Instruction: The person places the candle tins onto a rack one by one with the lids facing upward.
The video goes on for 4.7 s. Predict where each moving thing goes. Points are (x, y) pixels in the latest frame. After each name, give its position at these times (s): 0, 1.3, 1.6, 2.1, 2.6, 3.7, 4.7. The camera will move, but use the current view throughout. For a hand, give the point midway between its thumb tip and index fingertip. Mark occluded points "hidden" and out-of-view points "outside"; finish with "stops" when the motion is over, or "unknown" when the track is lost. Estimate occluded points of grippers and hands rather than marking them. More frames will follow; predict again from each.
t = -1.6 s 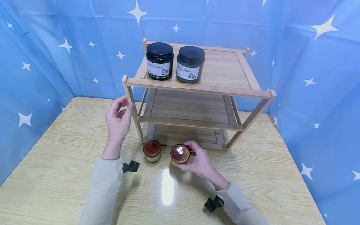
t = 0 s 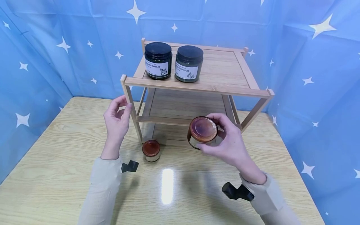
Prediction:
amber candle jar with black lid: (202, 133) (231, 91) (233, 80) (233, 70) (236, 62) (239, 60) (230, 64)
right hand: (207, 132) (234, 88) (235, 76) (235, 65) (236, 59) (238, 58) (232, 58)

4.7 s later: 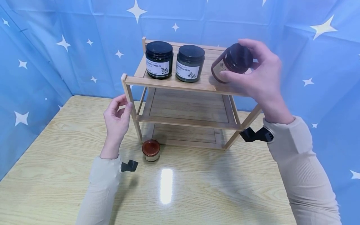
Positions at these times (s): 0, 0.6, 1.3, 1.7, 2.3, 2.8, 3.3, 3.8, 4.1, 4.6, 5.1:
amber candle jar with black lid: (232, 64) (226, 65) (222, 67) stops
right hand: (233, 58) (228, 60) (226, 61) (227, 61) (242, 58) (238, 77) (216, 106) (198, 127) (186, 136) (173, 144) (163, 148)

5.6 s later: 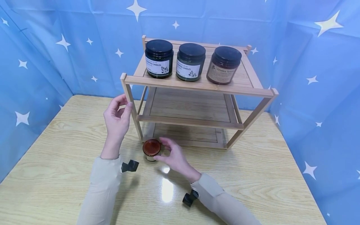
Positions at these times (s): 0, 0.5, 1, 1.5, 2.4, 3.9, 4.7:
amber candle jar with black lid: (152, 150) (152, 150) (152, 150) (155, 149) (171, 151) (220, 141) (252, 122)
right hand: (160, 149) (158, 149) (155, 150) (158, 150) (175, 152) (223, 142) (255, 121)

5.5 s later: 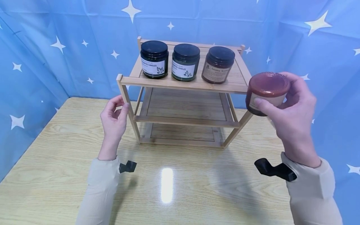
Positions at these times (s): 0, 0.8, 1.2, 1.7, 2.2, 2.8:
amber candle jar with black lid: (267, 94) (277, 73) (279, 66) (266, 67) (252, 64) hidden
right hand: (269, 88) (280, 70) (277, 64) (268, 65) (252, 62) unknown

